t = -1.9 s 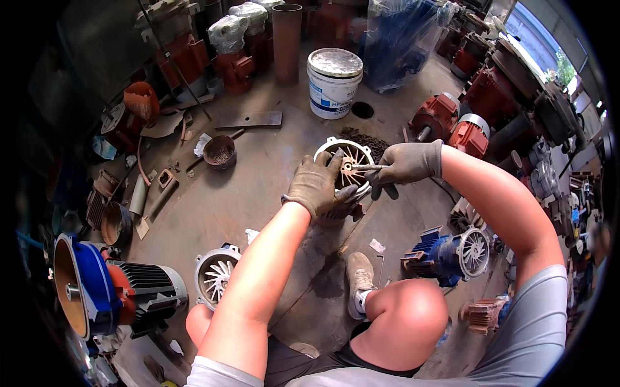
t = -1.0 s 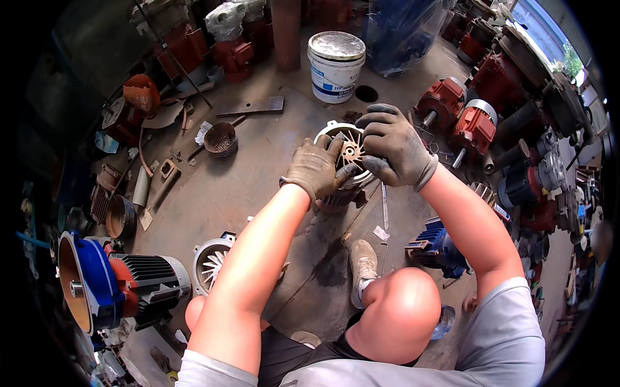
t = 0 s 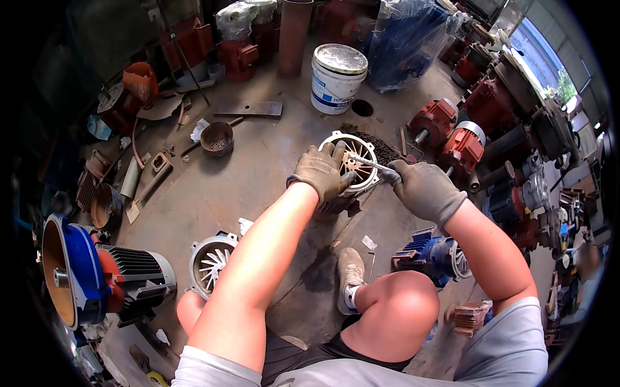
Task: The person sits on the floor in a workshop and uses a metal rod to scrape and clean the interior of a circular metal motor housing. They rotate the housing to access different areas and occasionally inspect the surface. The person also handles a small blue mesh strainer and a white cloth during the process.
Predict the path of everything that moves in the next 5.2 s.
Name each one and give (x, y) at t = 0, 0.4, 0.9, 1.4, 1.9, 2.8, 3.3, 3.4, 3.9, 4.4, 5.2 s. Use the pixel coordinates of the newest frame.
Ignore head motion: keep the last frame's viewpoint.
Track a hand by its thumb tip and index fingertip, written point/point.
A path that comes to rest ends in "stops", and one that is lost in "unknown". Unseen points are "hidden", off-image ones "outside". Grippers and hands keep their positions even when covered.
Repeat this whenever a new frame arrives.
metal T-handle socket wrench: (380, 167) (365, 172) (380, 156) (402, 178) (393, 186) (381, 158) (413, 156) (416, 164) (386, 210) (372, 208) (374, 178)
left hand: (353, 175)/(335, 144) (350, 176)/(338, 147) (353, 174)/(337, 144) (352, 175)/(336, 145) (353, 175)/(336, 146) (353, 175)/(337, 145) (358, 174)/(333, 147) (358, 173)/(325, 149) (329, 194)/(355, 153) (337, 198)/(349, 157) (336, 193)/(342, 147)
right hand: (392, 183)/(396, 176) (368, 188)/(359, 186) (394, 163)/(388, 135) (390, 180)/(392, 170) (389, 188)/(382, 166) (382, 160)/(386, 179) (415, 142)/(419, 154) (428, 161)/(430, 166) (409, 218)/(393, 209) (395, 214)/(378, 210) (364, 189)/(365, 205)

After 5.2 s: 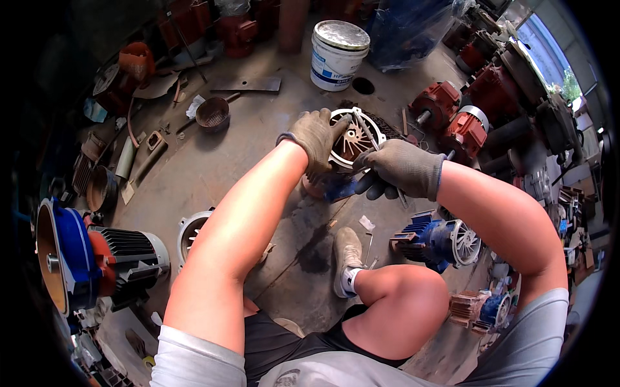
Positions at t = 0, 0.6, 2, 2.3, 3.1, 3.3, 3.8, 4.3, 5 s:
pump motor with round impeller housing: (349, 145) (354, 141) (339, 132) (339, 133) (336, 132) (333, 133) (349, 167) (355, 149) (356, 147)
metal T-handle socket wrench: (376, 150) (402, 145) (406, 171) (400, 149) (394, 117) (395, 162) (385, 138) (397, 122) (387, 219)
left hand: (336, 167)/(343, 119) (354, 173)/(344, 115) (385, 159)/(388, 152) (388, 160)/(390, 151) (385, 160)/(388, 152) (381, 157)/(383, 152) (376, 147)/(384, 124) (363, 132)/(353, 104) (349, 155)/(360, 125)
right hand: (365, 161)/(366, 179) (409, 113)/(435, 101) (404, 155)/(417, 146) (401, 147)/(402, 128) (404, 161)/(390, 144) (390, 149)/(408, 150) (396, 150)/(388, 138) (391, 122)/(384, 142) (393, 228)/(389, 229)

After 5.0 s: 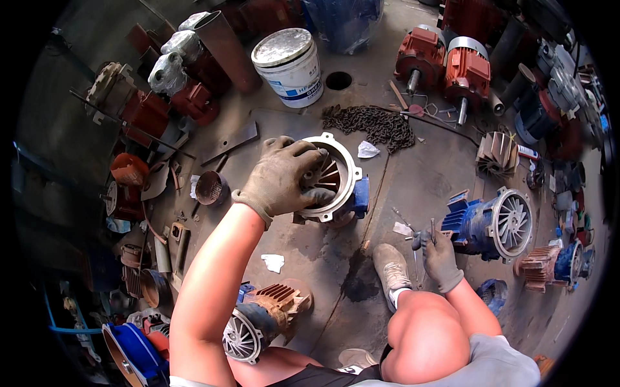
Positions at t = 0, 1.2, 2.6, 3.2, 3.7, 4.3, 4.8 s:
metal T-handle socket wrench: (412, 230) (392, 209) stops
small metal spanner: hidden (427, 273) (361, 181) (360, 181) hidden hidden (363, 182)
left hand: (323, 197)/(321, 156) (308, 214)/(317, 140) (312, 209)/(319, 139) (313, 213)/(317, 142) (317, 211)/(321, 138) (319, 208)/(317, 138) (315, 209)/(314, 139)
right hand: (420, 239)/(417, 240) (419, 279)/(427, 270) (363, 181)/(366, 188) (356, 183)/(363, 183) (356, 175)/(373, 174) (361, 181)/(364, 170) (357, 182)/(364, 180)

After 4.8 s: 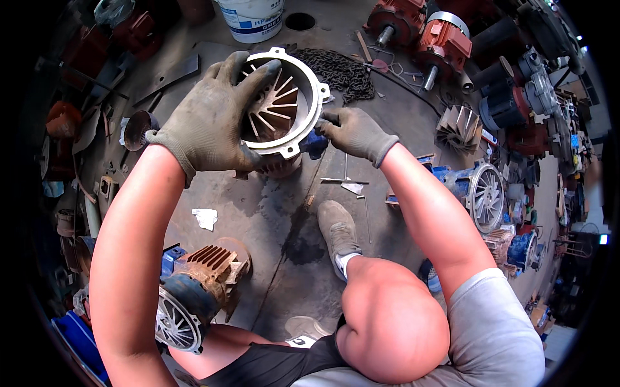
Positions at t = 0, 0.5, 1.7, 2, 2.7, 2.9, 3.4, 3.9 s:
pump motor with round impeller housing: (279, 109) (281, 109) (286, 110) (283, 112) (281, 112) (277, 114) (278, 108) (265, 110)
small metal spanner: (319, 127) hidden hidden hidden (319, 126) (325, 117) (342, 93) (315, 152)
left hand: (259, 152)/(270, 59) (259, 156)/(274, 61) (265, 151)/(276, 59) (270, 153)/(280, 63) (260, 155)/(275, 63) (255, 157)/(271, 66) (270, 155)/(262, 64) (239, 178)/(254, 73)
right hand: (312, 124)/(319, 125) (311, 118)/(330, 119) (313, 120)/(320, 109) (314, 127)/(325, 128) (309, 125)/(326, 124) (307, 127)/(326, 126) (341, 92)/(341, 101) (316, 151)/(315, 160)

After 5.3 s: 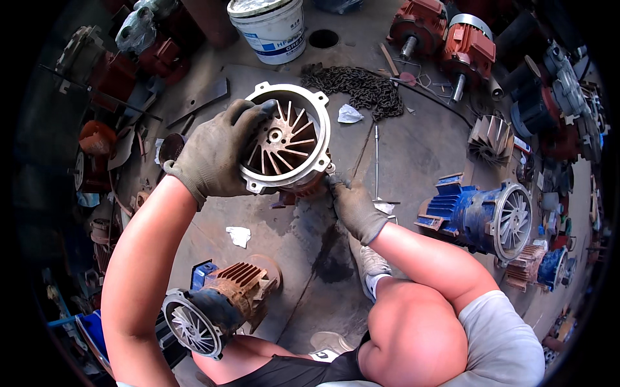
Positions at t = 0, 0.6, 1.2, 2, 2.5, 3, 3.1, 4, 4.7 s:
small metal spanner: (331, 175) (337, 166) (332, 176) (332, 178) (334, 170) (338, 181) (333, 186) (341, 178) (341, 157)
left hand: (261, 174)/(266, 107) (259, 174)/(256, 112) (256, 180)/(251, 112) (263, 179)/(260, 113) (266, 179)/(257, 104) (266, 175)/(264, 109) (262, 179)/(258, 115) (265, 178)/(264, 109) (269, 184)/(264, 112)
right hand: (329, 179)/(326, 186) (340, 166)/(343, 178) (335, 174)/(329, 182) (335, 177)/(329, 182) (338, 168)/(339, 176) (337, 179)/(334, 182) (334, 180)/(329, 183) (337, 175)/(335, 181) (341, 166)/(346, 176)

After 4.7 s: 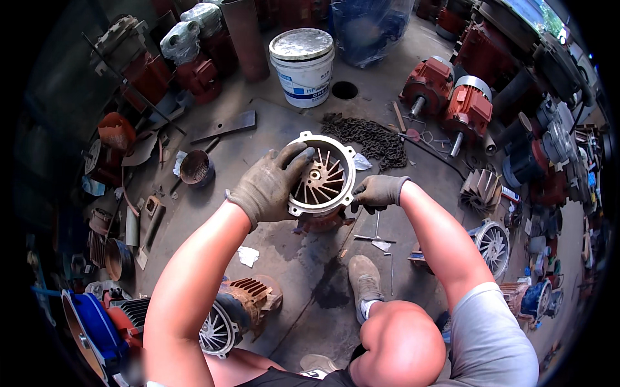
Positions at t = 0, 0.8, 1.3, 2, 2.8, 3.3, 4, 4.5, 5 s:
small metal spanner: (356, 196) (359, 201) (353, 208) (355, 196) (354, 212) (355, 203) (362, 197) (359, 203) (354, 205)

